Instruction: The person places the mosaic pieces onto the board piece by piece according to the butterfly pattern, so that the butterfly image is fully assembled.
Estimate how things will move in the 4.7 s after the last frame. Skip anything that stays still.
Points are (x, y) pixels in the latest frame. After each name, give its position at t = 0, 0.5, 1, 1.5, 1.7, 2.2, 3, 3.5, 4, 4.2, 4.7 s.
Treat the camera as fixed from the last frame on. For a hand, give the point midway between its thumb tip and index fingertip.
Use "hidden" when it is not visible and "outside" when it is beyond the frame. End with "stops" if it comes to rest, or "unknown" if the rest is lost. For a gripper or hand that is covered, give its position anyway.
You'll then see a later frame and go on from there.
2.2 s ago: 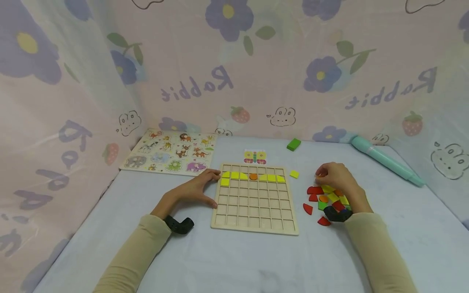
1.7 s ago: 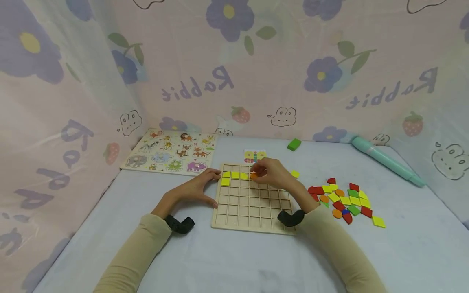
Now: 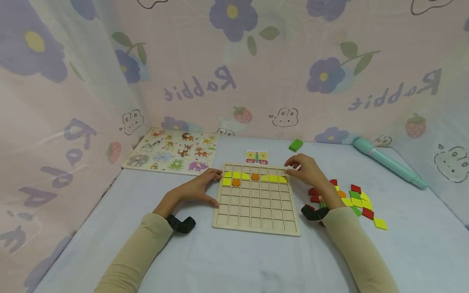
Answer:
yellow square mosaic piece: (296, 174) (296, 173) (256, 176) (246, 183) stops
yellow square mosaic piece: (329, 190) (329, 190) (329, 190) (329, 190) (329, 190) (329, 190) (329, 190) (328, 189) (326, 187) (326, 185) (323, 182)
right hand: (287, 169) (298, 175) (259, 178) (247, 184) (247, 184) (275, 179) (325, 181) (329, 190) (329, 189) (327, 187) (326, 185)

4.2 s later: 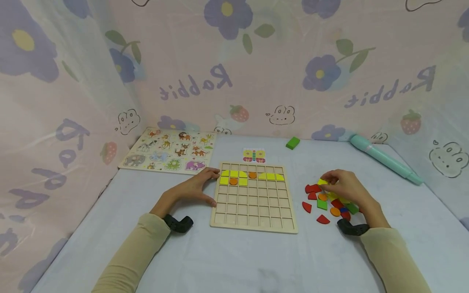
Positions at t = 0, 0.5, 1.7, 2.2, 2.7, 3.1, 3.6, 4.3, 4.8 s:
green square mosaic piece: hidden hidden hidden (351, 191) (339, 180) (265, 178) (252, 182) stops
right hand: (324, 185) (323, 182) (349, 189) (352, 193) (336, 183) (268, 180) (252, 184) (293, 175) (336, 186)

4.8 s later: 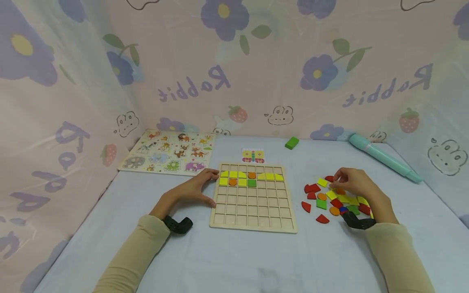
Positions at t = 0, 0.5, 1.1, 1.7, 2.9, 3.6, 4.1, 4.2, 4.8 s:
yellow square mosaic piece: (322, 182) (322, 182) (321, 181) (272, 179) (262, 183) stops
orange round mosaic piece: (340, 191) (340, 191) (340, 191) (340, 191) (340, 191) (340, 190) (337, 187) (329, 180) (274, 183)
right hand: (335, 185) (334, 187) (323, 183) (275, 180) (286, 179) (342, 191) (336, 188) (329, 185) (275, 185)

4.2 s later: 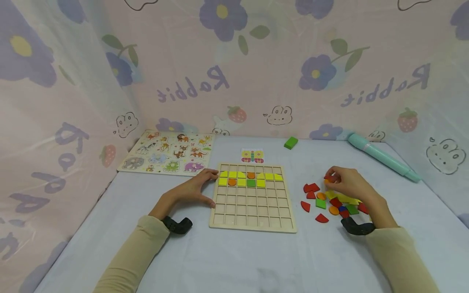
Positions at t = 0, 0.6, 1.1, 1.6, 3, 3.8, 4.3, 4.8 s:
orange round mosaic piece: (328, 180) (273, 183) stops
yellow square mosaic piece: (331, 195) (331, 195) (331, 195) hidden (291, 180) (279, 184) stops
right hand: (328, 185) (274, 185) (271, 185) (296, 178) (294, 181) (280, 185) (307, 176) (335, 187)

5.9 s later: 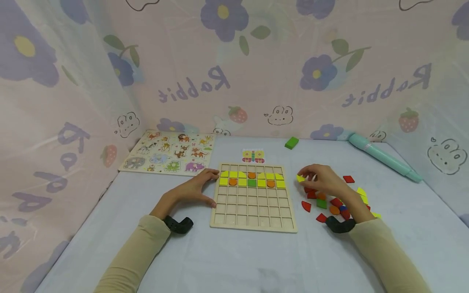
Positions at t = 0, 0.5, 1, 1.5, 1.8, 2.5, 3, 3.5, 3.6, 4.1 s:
yellow quarter-circle mosaic piece: (300, 178) (236, 183) (223, 188) stops
yellow square mosaic piece: (343, 198) (343, 198) (343, 198) (343, 198) (343, 198) (343, 198) (343, 198) (343, 197) (342, 197) (317, 183)
right hand: (302, 182) (238, 186) (224, 190) (223, 191) (223, 191) (279, 177) (337, 182) (344, 199) (344, 199) (319, 185)

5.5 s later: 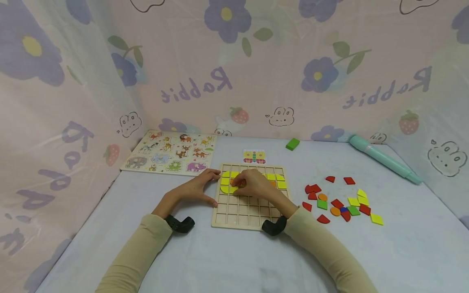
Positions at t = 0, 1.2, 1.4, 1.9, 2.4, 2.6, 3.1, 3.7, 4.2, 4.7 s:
yellow square mosaic piece: (363, 200) (363, 200) (363, 200) (363, 200) (355, 191) (326, 182) (257, 188) (243, 189) stops
right hand: (234, 191) (337, 195) (356, 192) (364, 201) (354, 193) (327, 185) (258, 190) (244, 192) (246, 191) (296, 189)

